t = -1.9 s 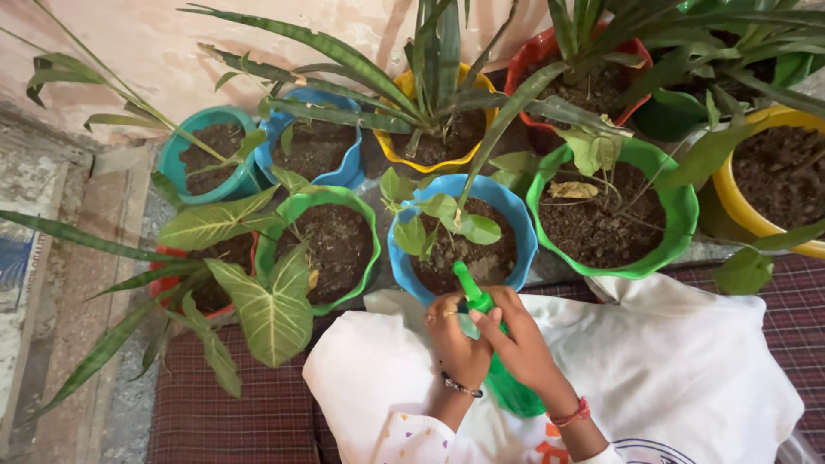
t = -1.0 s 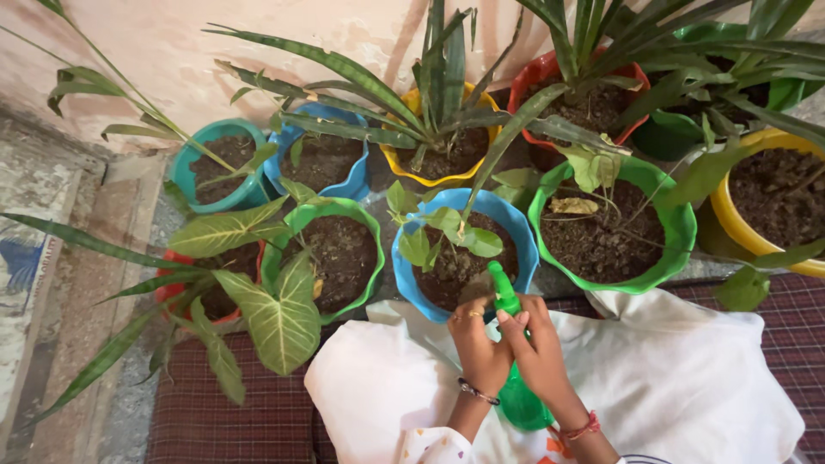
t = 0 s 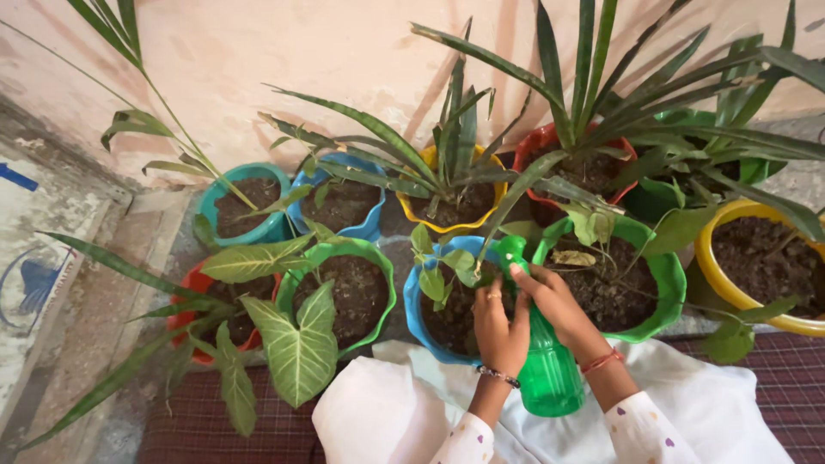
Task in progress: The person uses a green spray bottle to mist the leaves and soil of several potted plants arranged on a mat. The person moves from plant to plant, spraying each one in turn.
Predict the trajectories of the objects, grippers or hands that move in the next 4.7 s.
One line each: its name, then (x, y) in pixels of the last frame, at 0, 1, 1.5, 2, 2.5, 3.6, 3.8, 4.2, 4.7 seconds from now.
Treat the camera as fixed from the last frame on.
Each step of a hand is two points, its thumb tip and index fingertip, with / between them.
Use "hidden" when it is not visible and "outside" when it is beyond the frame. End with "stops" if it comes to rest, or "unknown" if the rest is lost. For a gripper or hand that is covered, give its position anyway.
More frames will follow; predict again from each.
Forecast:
green spray bottle: (540, 338) (547, 357) (548, 399) (515, 428) (498, 429) (478, 435) (492, 440) (525, 441) (585, 360)
left hand: (525, 294)/(503, 272) (526, 309)/(506, 289) (531, 347)/(526, 325) (502, 385)/(491, 369) (476, 378)/(471, 373) (455, 358)/(446, 366) (478, 371)/(467, 365) (515, 375)/(505, 369) (594, 327)/(583, 306)
right hand: (516, 270)/(511, 275) (518, 290)/(525, 288) (533, 333)/(535, 328) (491, 386)/(494, 362) (474, 402)/(475, 367) (453, 389)/(452, 364) (472, 398)/(469, 366) (511, 394)/(512, 363) (582, 345)/(598, 305)

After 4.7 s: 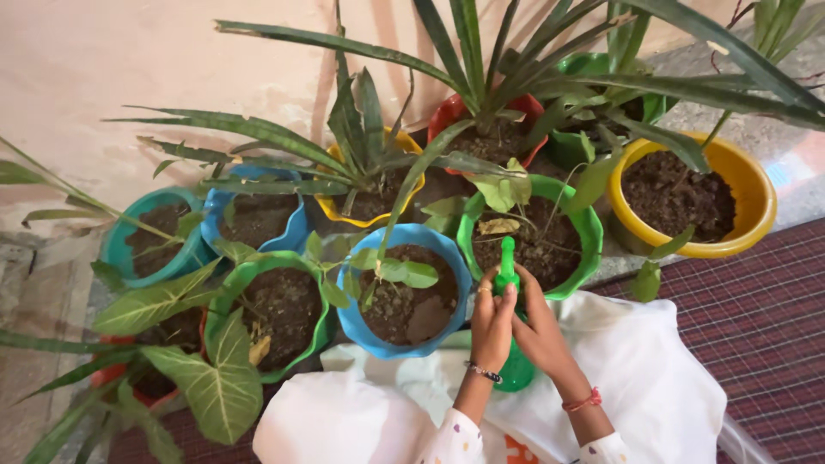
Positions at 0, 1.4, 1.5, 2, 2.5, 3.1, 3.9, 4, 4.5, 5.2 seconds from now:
green spray bottle: (509, 322) (515, 328) (517, 329) (525, 337) (527, 348) (534, 338) (543, 326) (546, 324) (543, 329) (539, 330)
left hand: (513, 288)/(504, 268) (504, 257)/(498, 255) (503, 258)/(498, 256) (505, 267)/(502, 266) (514, 277)/(506, 277) (544, 272)/(534, 269) (559, 262)/(554, 254) (553, 259)/(548, 251) (545, 259)/(538, 252) (547, 268)/(542, 264)
right hand: (502, 308)/(513, 265) (505, 280)/(510, 256) (503, 283)/(509, 261) (506, 285)/(515, 266) (510, 292)/(525, 283) (524, 286)/(540, 279) (537, 275)/(551, 261) (538, 272)/(550, 255) (529, 276)/(540, 261) (532, 277)/(552, 267)

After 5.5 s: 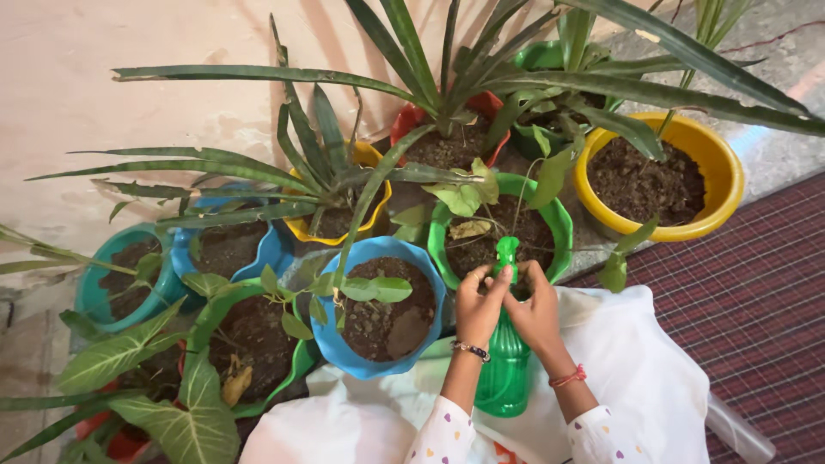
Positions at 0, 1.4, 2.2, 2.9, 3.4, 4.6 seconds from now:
green spray bottle: (504, 338) (511, 324) (519, 335) (521, 333) (523, 337) (515, 351)
left hand: (508, 270)/(502, 268) (493, 248)/(489, 255) (484, 246)/(477, 258) (486, 248)/(479, 262) (484, 250)/(478, 263) (529, 303)/(507, 275)
right hand: (495, 281)/(512, 275) (505, 270)/(499, 257) (512, 273)/(501, 265) (527, 274)/(521, 266) (532, 279)/(525, 276) (517, 294)/(513, 284)

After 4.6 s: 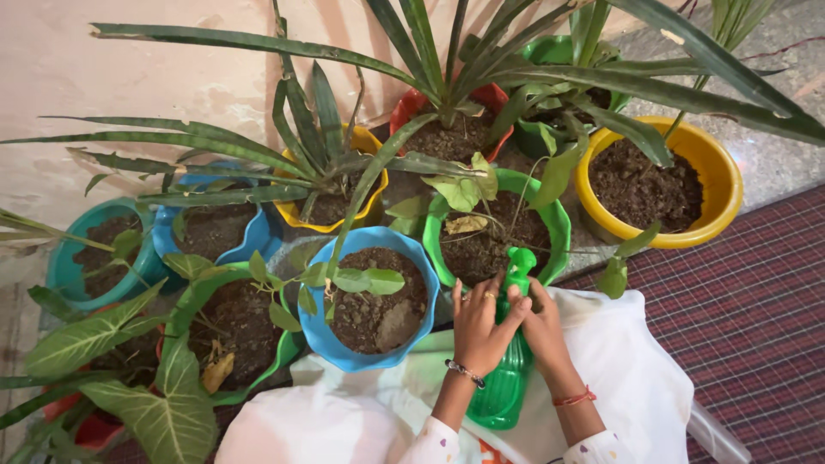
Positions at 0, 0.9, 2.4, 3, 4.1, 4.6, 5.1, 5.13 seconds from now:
green spray bottle: (508, 349) (479, 364) (459, 318) (457, 319) (471, 334) (487, 341) (506, 321) (506, 321)
left hand: (526, 303)/(504, 273) (488, 316)/(465, 289) (445, 264)/(449, 259) (447, 266)/(453, 262) (476, 284)/(462, 269) (507, 296)/(492, 277) (520, 268)/(505, 250) (519, 268)/(504, 250)
right hand: (512, 293)/(508, 283) (469, 326)/(469, 303) (442, 295)/(447, 254) (444, 299)/(450, 255) (461, 303)/(471, 268) (483, 311)/(505, 272) (497, 288)/(512, 249) (497, 289)/(511, 249)

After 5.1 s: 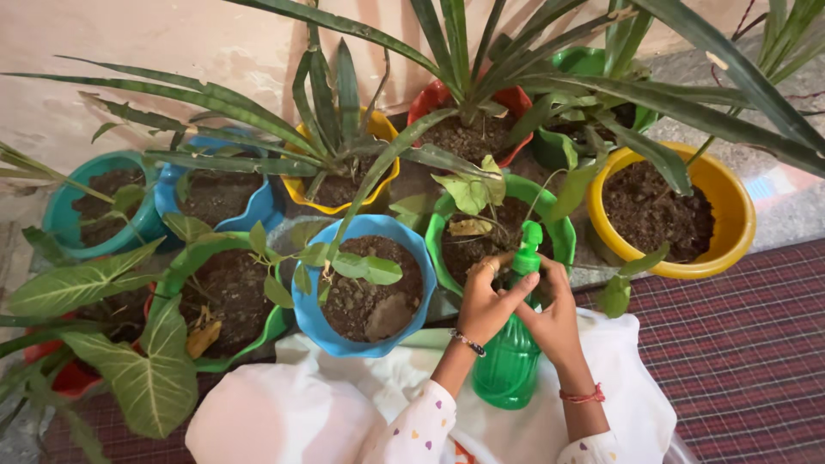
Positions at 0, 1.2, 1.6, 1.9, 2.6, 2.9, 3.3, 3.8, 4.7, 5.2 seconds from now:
green spray bottle: (513, 329) (526, 328) (654, 276) (680, 262) (674, 264) (671, 263) (685, 280) (698, 287) (689, 289) (581, 318)
left hand: (536, 277)/(521, 257) (529, 288)/(520, 250) (718, 273)/(680, 230) (760, 261)/(694, 202) (752, 240)/(691, 206) (746, 238)/(685, 212) (760, 256)/(715, 226) (788, 279)/(734, 251) (773, 280)/(718, 247) (606, 282)/(559, 250)
right hand: (507, 295)/(527, 258) (522, 286)/(530, 256) (656, 226)/(679, 205) (704, 226)/(710, 216) (693, 225)/(696, 214) (693, 220)/(699, 209) (716, 231)/(716, 220) (741, 246)/(717, 243) (745, 259)/(710, 252) (557, 277)/(576, 269)

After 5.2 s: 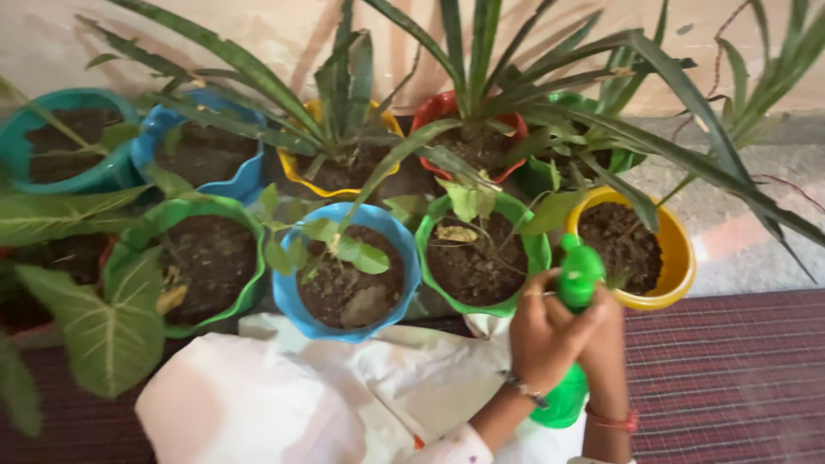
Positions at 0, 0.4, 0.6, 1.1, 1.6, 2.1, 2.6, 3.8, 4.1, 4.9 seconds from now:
green spray bottle: (567, 342) (462, 350) (457, 348) (453, 366) (469, 360) (501, 327) (509, 237) (507, 188) (513, 190) (538, 211)
left hand: (602, 310)/(558, 275) (485, 307)/(454, 279) (479, 308)/(455, 285) (491, 331)/(468, 307) (517, 344)/(488, 306) (532, 300)/(496, 260) (525, 253)/(481, 179) (522, 122)/(501, 121) (523, 121)/(495, 121) (540, 154)/(517, 149)
right hand: (548, 302)/(565, 297) (453, 303)/(465, 293) (451, 304)/(458, 298) (462, 318)/(470, 322) (488, 318)/(493, 321) (503, 278)/(507, 280) (498, 188)/(496, 178) (494, 136)/(496, 140) (495, 138)/(492, 132) (515, 165)/(523, 152)

